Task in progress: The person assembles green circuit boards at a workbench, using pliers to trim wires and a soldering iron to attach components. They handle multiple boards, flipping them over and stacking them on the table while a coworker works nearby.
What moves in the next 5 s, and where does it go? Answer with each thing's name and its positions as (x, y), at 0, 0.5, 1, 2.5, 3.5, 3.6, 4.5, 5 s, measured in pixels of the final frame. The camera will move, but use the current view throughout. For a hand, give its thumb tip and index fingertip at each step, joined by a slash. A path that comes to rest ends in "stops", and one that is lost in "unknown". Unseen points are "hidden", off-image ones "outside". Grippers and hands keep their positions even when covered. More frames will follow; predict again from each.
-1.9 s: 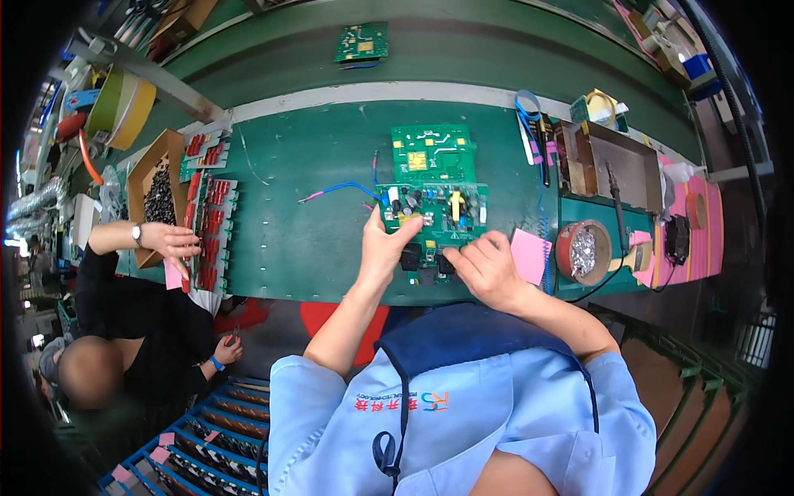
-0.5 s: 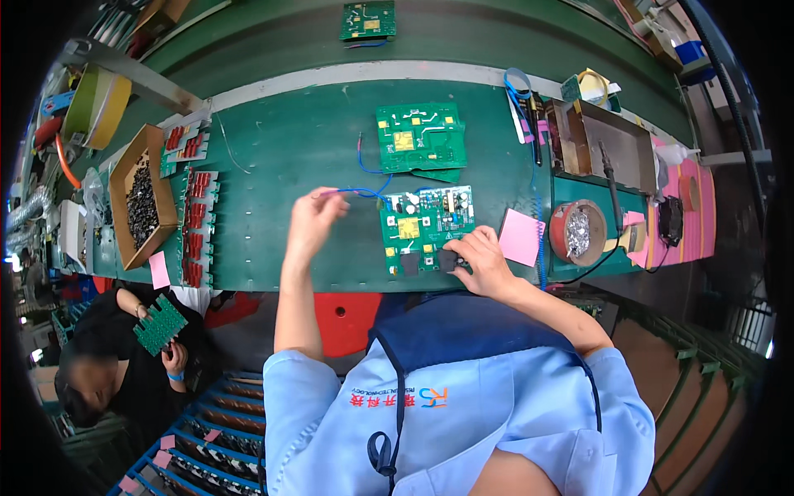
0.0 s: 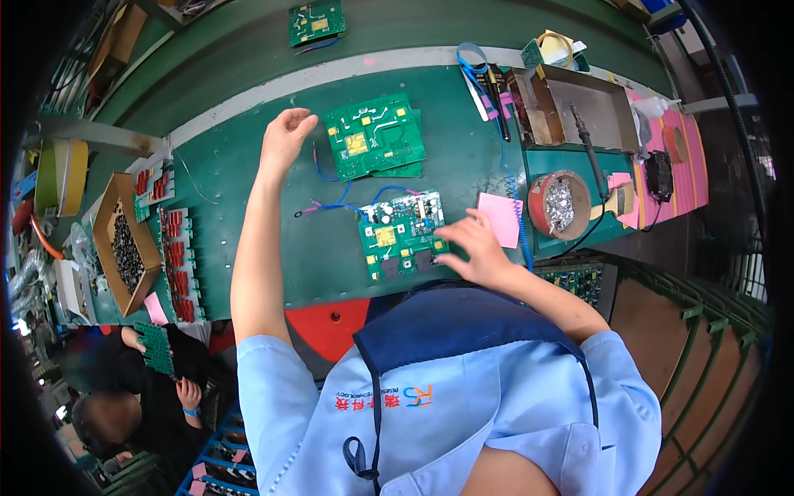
green circuit board with blue wire: (316, 22) (316, 22) (329, 21) (398, 144) (397, 165) (397, 165) (266, 162) (334, 164)
left hand: (312, 115)/(306, 112) (300, 50)/(295, 54) (294, 30)/(295, 28) (348, 169)/(370, 161) (342, 189)/(366, 180) (344, 190)/(367, 181) (231, 205)/(246, 182) (297, 202)/(312, 182)
right hand: (442, 255)/(439, 231) (452, 222)/(449, 207) (453, 194)/(447, 180) (455, 86)/(428, 95) (444, 106)/(417, 117) (444, 108)/(417, 119) (494, 181)/(499, 163) (443, 194)/(437, 168)

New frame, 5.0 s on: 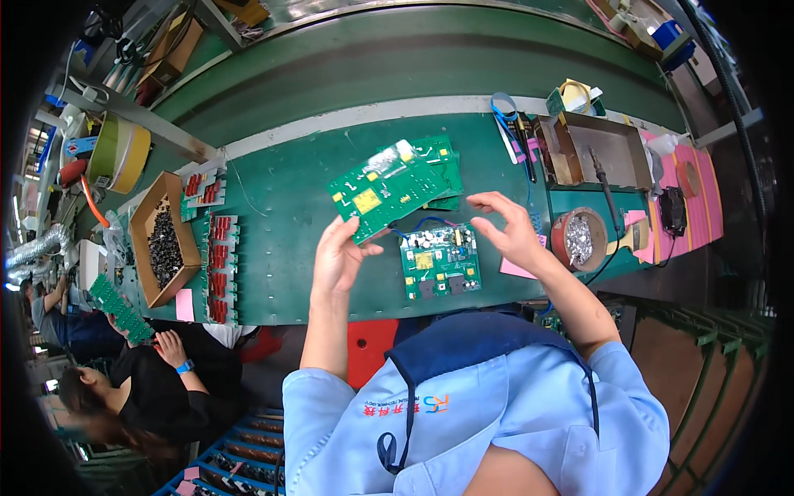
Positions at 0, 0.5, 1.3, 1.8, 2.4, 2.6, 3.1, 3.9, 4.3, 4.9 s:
green circuit board with blue wire: (387, 190) (403, 196) (382, 210) (362, 199) (329, 223) (342, 220) (346, 292) (342, 380) (290, 334) (255, 330)
orange-handled cutting pliers: (93, 201) (93, 201) (93, 201) (93, 201) (93, 201) (93, 201) (93, 201) (93, 201) (93, 201) (57, 200)
left hand: (352, 219)/(365, 204) (367, 225)/(377, 211) (365, 252)/(361, 221) (358, 238)/(353, 215) (339, 240)/(337, 225) (347, 246)/(344, 227) (356, 320)/(344, 298) (362, 402)/(344, 385) (308, 369)/(297, 346) (266, 359)/(259, 336)
right hand: (477, 222)/(473, 200) (468, 218)/(463, 197) outside outside (415, 379)/(404, 375) (418, 295)/(412, 290) (435, 338)/(426, 333) (206, 251)/(210, 250) (114, 206)/(121, 196) (72, 228)/(71, 221)

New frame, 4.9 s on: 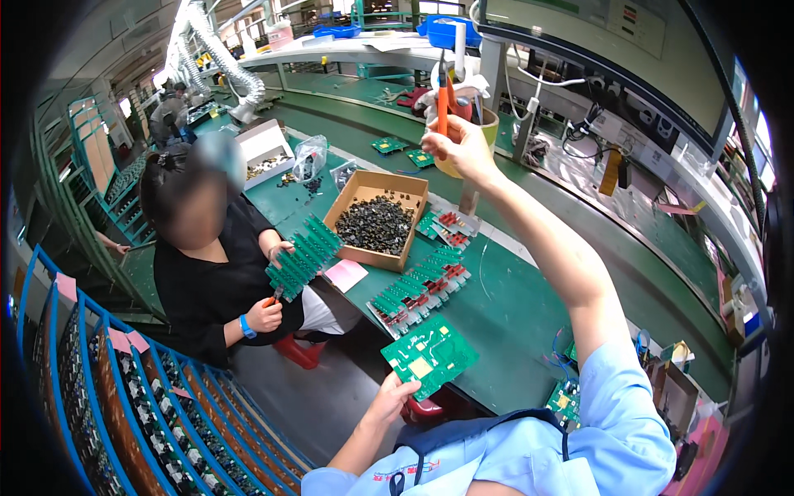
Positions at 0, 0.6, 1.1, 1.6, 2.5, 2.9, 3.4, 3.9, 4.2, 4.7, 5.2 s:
green circuit board with blue wire: (429, 357) (464, 323) (473, 307) (483, 307) (480, 312) (483, 306) (530, 317) (571, 411) (567, 410) stops
orange-handled cutting pliers: (443, 105) (525, 401) (521, 399) (515, 342) (502, 349) (493, 402) (584, 374) (612, 411) (595, 415) (591, 415) (601, 410)
left hand: (418, 384)/(421, 363) (456, 342)/(457, 330) (468, 327)/(470, 311) (474, 323)/(476, 311) (470, 331)/(473, 315) (471, 326)/(473, 308) (512, 339)/(516, 321) (557, 394)/(571, 396) (553, 389)/(569, 387) (533, 370)/(541, 377) (565, 335)/(560, 340)
right hand: (430, 137)/(429, 130) (531, 404)/(524, 402) (530, 425)/(508, 397) (536, 358)/(539, 326) (527, 363)/(524, 338) (519, 411)/(512, 387) (578, 387)/(575, 374) (595, 418)/(602, 405) (579, 424)/(589, 413) (581, 423)/(588, 415) (592, 418)/(604, 410)

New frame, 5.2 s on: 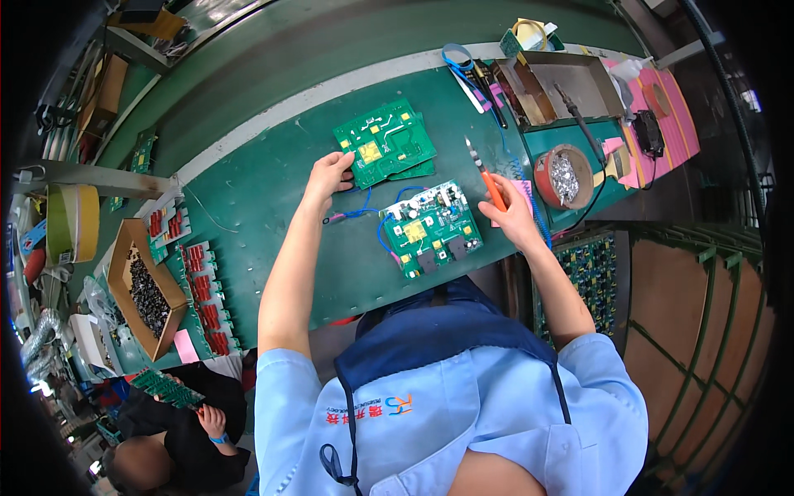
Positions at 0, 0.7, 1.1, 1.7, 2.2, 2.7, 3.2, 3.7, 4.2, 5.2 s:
green circuit board with blue wire: (382, 143) (382, 125) (367, 128) (299, 173) (235, 229) (224, 239) (284, 192) (337, 157) (371, 141) (358, 123)
orange-handled cutting pliers: (486, 177) (450, 158) (420, 165) (361, 195) (292, 244) (338, 251) (401, 148) (438, 127) (446, 105) (487, 108)
left hand: (352, 153)/(354, 160) (353, 133)/(353, 145) (339, 141)/(341, 154) (284, 187)/(288, 197) (231, 244)/(237, 248) (214, 258)/(218, 259) (252, 216)/(253, 205) (294, 179)/(295, 170) (328, 150)/(333, 146) (317, 150)/(316, 138)
right hand: (480, 206)/(488, 179) (470, 186)/(469, 143) (448, 189)/(440, 146) (414, 201)/(386, 166) (352, 227)/(314, 213) (371, 258)/(348, 232) (409, 181)/(400, 167) (437, 153)/(425, 148) (441, 129)/(428, 127) (483, 123)/(464, 124)

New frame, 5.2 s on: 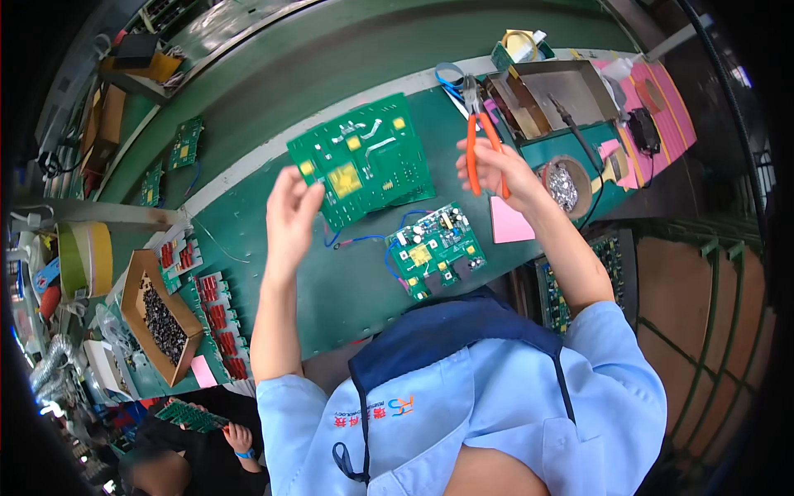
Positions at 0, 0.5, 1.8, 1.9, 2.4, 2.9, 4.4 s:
green circuit board with blue wire: (357, 159) (439, 248) (431, 250) (433, 251) (384, 174) (372, 167) (372, 167)
orange-handled cutting pliers: (480, 131) (494, 212) (474, 173) stops
black soldering iron: (571, 125) (571, 125) (571, 125) (571, 125) (569, 126) (602, 124) (466, 179)
thin silver solder wire: (223, 249) (223, 249) (223, 249) (223, 249) (223, 249) (223, 249) (244, 178)
left hand: (320, 185)/(318, 174) (396, 271)/(402, 267) (427, 244)/(414, 219) (427, 242)/(417, 219) (359, 165)/(364, 159) (333, 186)/(326, 186) (374, 193)/(374, 190)
right hand: (478, 145)/(459, 146) (485, 246)/(478, 222) (466, 195)/(484, 167) (467, 193)/(486, 165) (599, 149)/(584, 146) (619, 144)/(609, 133) (450, 181)/(448, 177)

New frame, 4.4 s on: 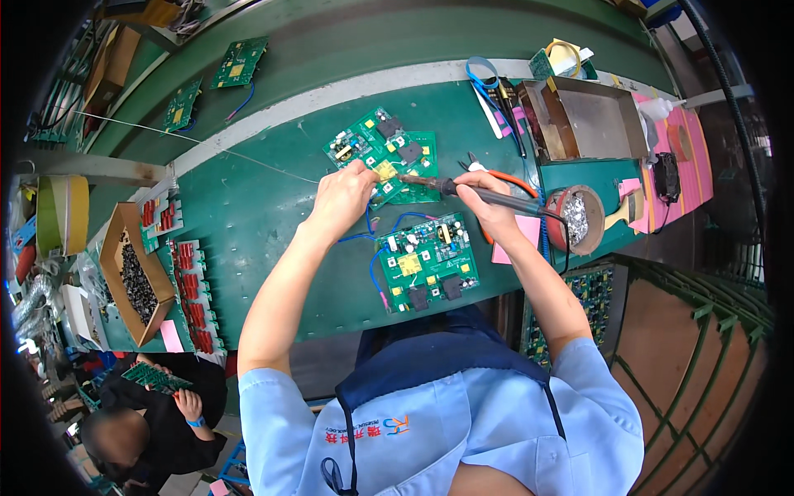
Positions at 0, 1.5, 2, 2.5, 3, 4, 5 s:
green circuit board with blue wire: (376, 156) (376, 156) (378, 157) (381, 133) (451, 256) (425, 268) (428, 265)
black soldering iron: (478, 193) (547, 210) (603, 151) (596, 150) stops
thin silver solder wire: (230, 151) (201, 185) stops
left hand: (374, 185)/(374, 181) (309, 180)/(302, 174) (346, 149)/(332, 145) (357, 140)/(338, 115) (402, 294)/(410, 294) (412, 306)/(408, 285) (347, 130)/(344, 133)
right hand: (459, 189)/(458, 184) (536, 202)/(541, 191) (630, 173)/(612, 161) (527, 186)/(504, 183) (500, 223)/(485, 227) (458, 251)/(467, 241) (475, 205)/(474, 193)

